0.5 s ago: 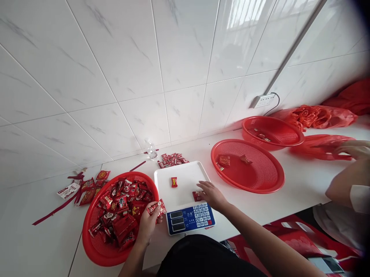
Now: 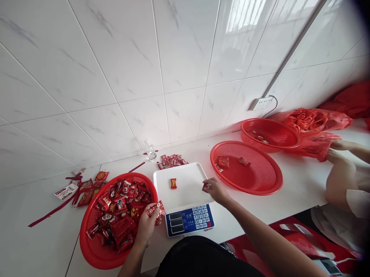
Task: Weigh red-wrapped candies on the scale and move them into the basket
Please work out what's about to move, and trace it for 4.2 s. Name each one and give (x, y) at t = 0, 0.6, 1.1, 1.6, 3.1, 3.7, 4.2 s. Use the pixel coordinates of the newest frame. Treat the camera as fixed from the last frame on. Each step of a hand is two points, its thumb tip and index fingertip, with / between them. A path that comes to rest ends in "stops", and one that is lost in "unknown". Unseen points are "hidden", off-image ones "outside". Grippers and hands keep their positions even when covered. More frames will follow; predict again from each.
small red and gold candy: (173, 183) (173, 183) (182, 193) (224, 175) (231, 175) stops
red and white patterned candy packet: (158, 211) (158, 211) (158, 211) (159, 211) (193, 187) (191, 189) (192, 190)
left hand: (159, 206)/(158, 204) (159, 206)/(157, 205) (159, 207)/(157, 205) (162, 208)/(160, 205) (174, 200)/(175, 189) (174, 194)/(176, 185) (145, 218)/(142, 206)
right hand: (205, 187)/(202, 183) (187, 189)/(183, 180) (183, 197)/(178, 196) (226, 172)/(227, 169) (194, 201)/(189, 189) (192, 207)/(186, 193) (193, 206)/(187, 194)

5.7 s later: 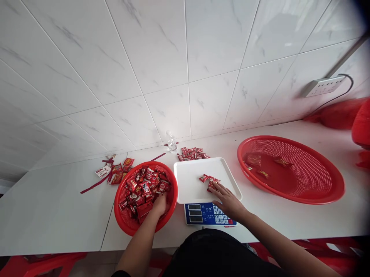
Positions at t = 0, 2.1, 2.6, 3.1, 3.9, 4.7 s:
red candy bar with pale label: hidden hidden hidden hidden (194, 191) (202, 196)
left hand: (167, 199)/(168, 195) (172, 193)/(169, 185) unknown

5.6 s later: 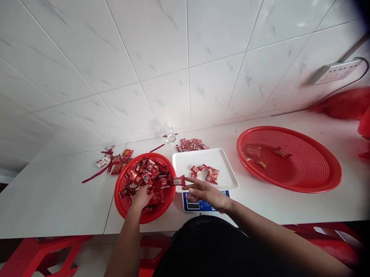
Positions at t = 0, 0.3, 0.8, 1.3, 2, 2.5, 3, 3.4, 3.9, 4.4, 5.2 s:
red and yellow candy packet: hidden (153, 196) (187, 191) (197, 180) (203, 178) (202, 183) stops
orange-red candy: hidden hidden (186, 202) (200, 198) (185, 197) (174, 196) (201, 215) (218, 211) (186, 208) (174, 204) (179, 199)
red plastic basket: outside outside outside outside outside outside outside outside outside (309, 173) (275, 168)
left hand: (153, 195)/(151, 187) (153, 202)/(151, 188) (188, 192)/(189, 179) (205, 185)/(202, 176) (188, 188)/(189, 186) (176, 188)/(175, 186) (205, 206)/(201, 201) (220, 204)/(215, 201) (189, 197)/(184, 196) (176, 196)/(175, 193) (182, 195)/(183, 190)
right hand: (190, 190)/(184, 183) (191, 202)/(185, 196) (196, 192)/(191, 188) (202, 183)/(199, 178) (204, 188)/(195, 184) (211, 178)/(210, 168) (208, 208)/(201, 197) (220, 213)/(209, 199) (279, 175)/(283, 167) (243, 177)/(243, 173) (207, 177)/(201, 170)

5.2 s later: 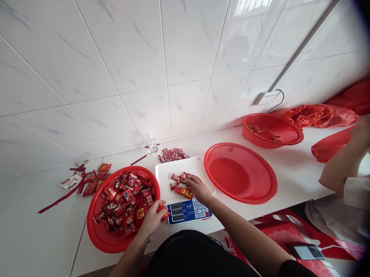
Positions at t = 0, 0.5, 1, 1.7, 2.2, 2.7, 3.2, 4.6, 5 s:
red and white patterned candy packet: (190, 179) (223, 163) hidden hidden hidden hidden hidden hidden hidden
small red and white candy: (184, 176) (184, 176) (184, 176) (184, 176) (177, 180) (202, 173) hidden hidden hidden
small red candy with white label: (175, 178) (175, 178) (175, 178) (175, 178) (174, 181) (203, 174) hidden hidden hidden
small dark red candy: (173, 186) (173, 186) (173, 186) (173, 186) (174, 183) (203, 176) hidden hidden hidden
red and yellow candy packet: (184, 192) (184, 192) (183, 190) (235, 176) stops
orange-red candy: (164, 213) (164, 207) (163, 211) (165, 210) (163, 213) (163, 213) (172, 210) (183, 177) (183, 177)
left hand: (167, 209)/(167, 203) (167, 205)/(166, 200) (166, 209)/(165, 204) (168, 208)/(168, 202) (166, 211)/(165, 205) (165, 213)/(164, 206) (176, 208)/(175, 204) (138, 205)/(134, 200) (136, 210)/(138, 202)
right hand: (189, 186)/(183, 179) (218, 167)/(219, 160) (185, 193)/(182, 183) (189, 181)/(190, 170) (174, 187)/(170, 186) (200, 174)/(199, 169) (217, 177)/(217, 171) (187, 200)/(185, 194) (185, 201)/(184, 197)

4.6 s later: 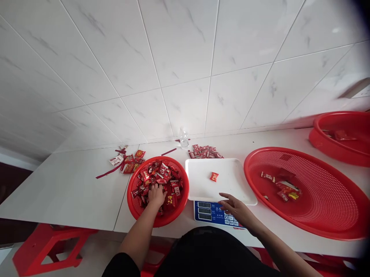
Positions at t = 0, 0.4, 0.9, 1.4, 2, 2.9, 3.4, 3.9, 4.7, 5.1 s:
orange-red candy: hidden hidden hidden hidden (169, 191) (199, 180) stops
small maroon and white candy: hidden hidden hidden hidden hidden hidden hidden hidden (208, 186) (204, 174)
left hand: (166, 192)/(163, 186) (165, 195)/(166, 189) (173, 198)/(169, 187) (171, 199)/(170, 190) (170, 196)/(173, 191) (176, 195)/(174, 186) (176, 196)/(174, 183) (180, 191)/(177, 185) (206, 181)/(205, 177) (200, 172)/(199, 169)
right hand: (220, 200)/(217, 194) (218, 201)/(215, 197) (219, 202)/(216, 199) (217, 202)/(214, 199) (221, 202)/(217, 200) (217, 199)/(211, 189) (221, 205)/(215, 195) (222, 205)/(215, 196) (228, 200)/(222, 187) (226, 200)/(221, 188)

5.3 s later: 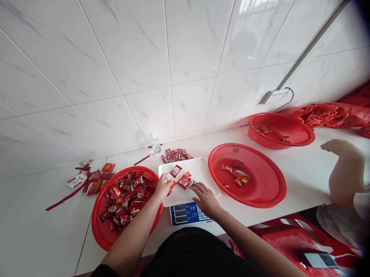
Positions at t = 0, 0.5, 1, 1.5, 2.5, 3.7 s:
red snack packet with white lettering: (184, 182) (183, 190) stops
left hand: (172, 178)/(169, 173) (177, 193)/(177, 184) (180, 185)/(179, 169) (180, 195)/(181, 184) (144, 205)/(144, 201) (147, 200)/(144, 191)
right hand: (195, 198)/(189, 187) (187, 206)/(181, 193) (194, 197)/(191, 185) (186, 205)/(183, 193) (184, 210)/(182, 203) (185, 210)/(182, 205)

